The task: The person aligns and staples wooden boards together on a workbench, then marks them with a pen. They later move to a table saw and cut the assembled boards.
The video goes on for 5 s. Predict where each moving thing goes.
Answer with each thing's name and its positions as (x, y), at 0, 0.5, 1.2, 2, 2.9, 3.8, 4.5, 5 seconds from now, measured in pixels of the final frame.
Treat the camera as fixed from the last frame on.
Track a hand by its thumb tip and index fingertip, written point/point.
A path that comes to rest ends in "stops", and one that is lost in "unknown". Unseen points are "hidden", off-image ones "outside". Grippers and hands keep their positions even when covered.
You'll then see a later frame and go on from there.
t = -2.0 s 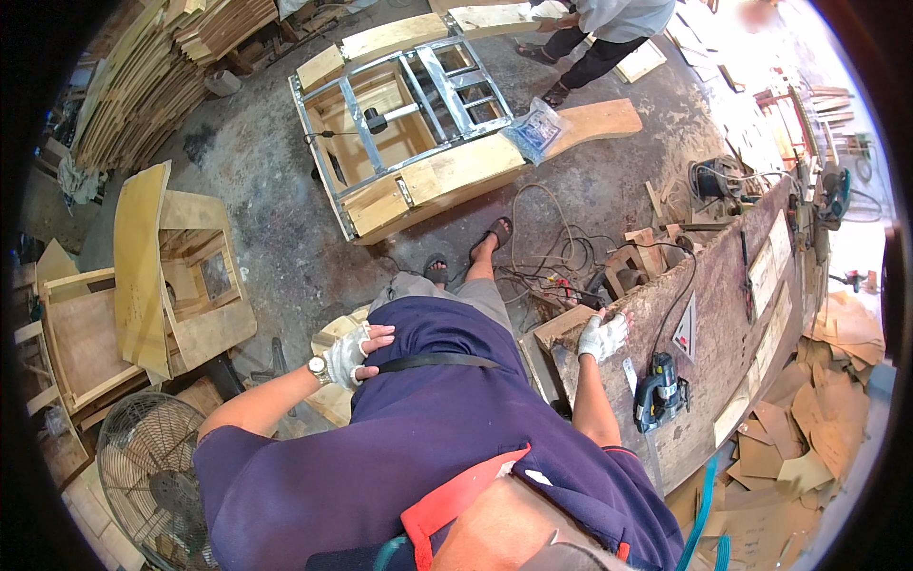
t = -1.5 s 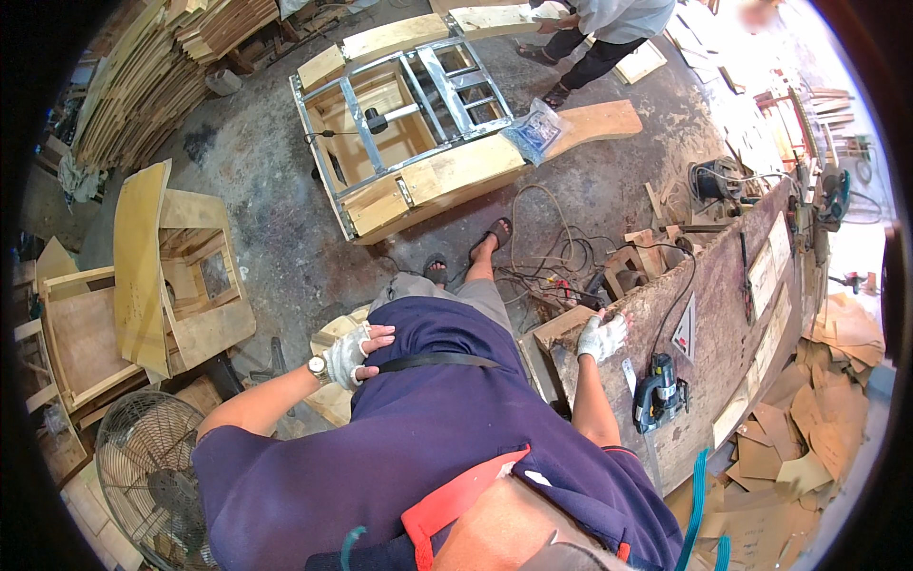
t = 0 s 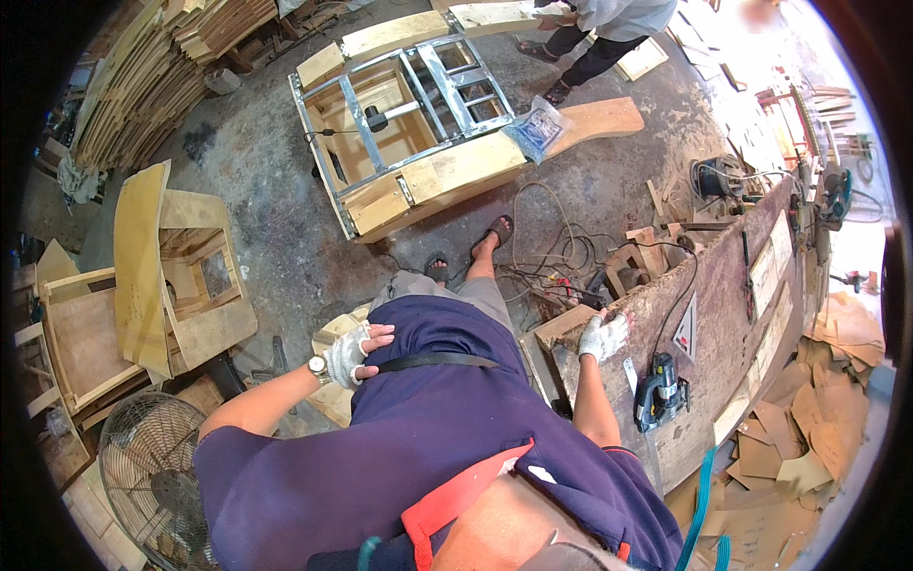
left hand: (374, 374)/(389, 340) (373, 374)/(388, 339) (373, 375)/(388, 339) (377, 366)/(394, 331) (442, 263)/(470, 240) (630, 146)/(639, 145) (672, 94)/(666, 104) (732, 127)/(741, 127)

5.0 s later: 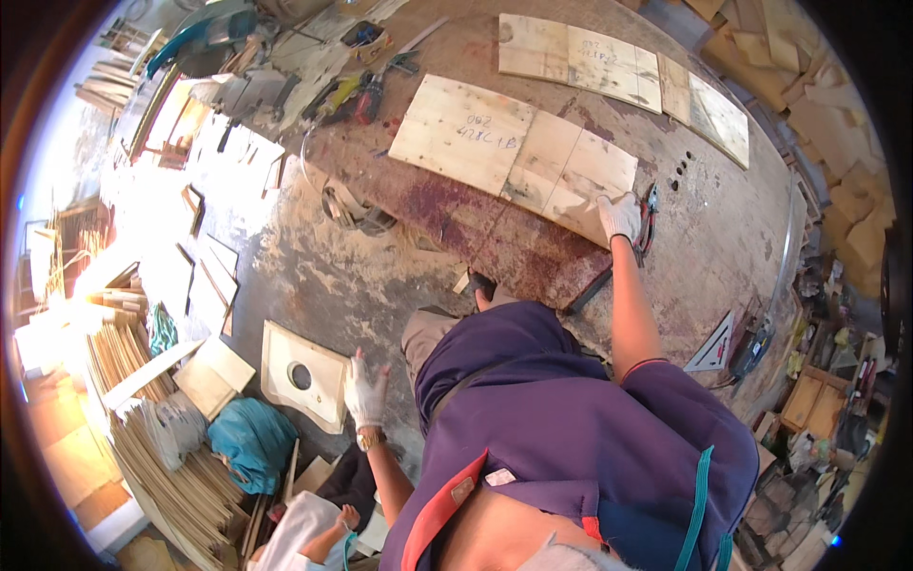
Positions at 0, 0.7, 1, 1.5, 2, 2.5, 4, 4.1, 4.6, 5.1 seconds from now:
long plywood board with blue writing and a pen line: (514, 153) (494, 185) (475, 202) (472, 208) (477, 200) (485, 186) (324, 366) (323, 367) (268, 370) (271, 363)
short two-tone plywood board: (705, 111) (705, 111) (705, 111) (705, 107) (688, 168) (678, 219) (476, 11) (368, 95) (236, 249) (298, 210)
left hand: (387, 370)/(360, 348) (438, 186)/(449, 188) (431, 194)/(444, 201) (427, 199)/(442, 206) (433, 208)/(441, 212) (453, 198)/(457, 204) (336, 395)/(340, 391) (335, 395)/(340, 391) (289, 395)/(294, 393) (294, 379)/(297, 376)
right hand: (601, 197)/(627, 200) (588, 234)/(594, 255) (673, 154)/(664, 157) (690, 106)/(682, 102) (707, 218)/(701, 209) (684, 261)/(672, 259) (521, 50)/(510, 53) (427, 99)/(420, 96) (254, 212)/(252, 224) (316, 195)/(315, 201)

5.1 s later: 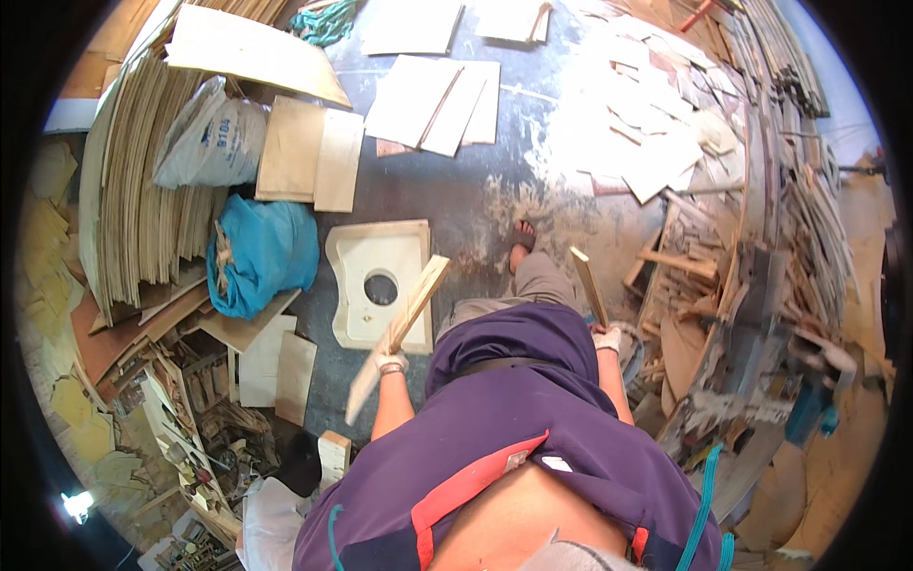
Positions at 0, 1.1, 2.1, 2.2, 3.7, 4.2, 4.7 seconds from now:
long plywood board with blue writing and a pen line: (397, 333) (357, 78) outside outside outside outside outside
short two-tone plywood board: (589, 290) (559, 56) outside outside outside stops
left hand: (385, 340)/(388, 336) (339, 86)/(346, 88) outside outside outside outside outside
right hand: (610, 321)/(604, 323) (581, 48)/(572, 48) outside outside outside outside outside

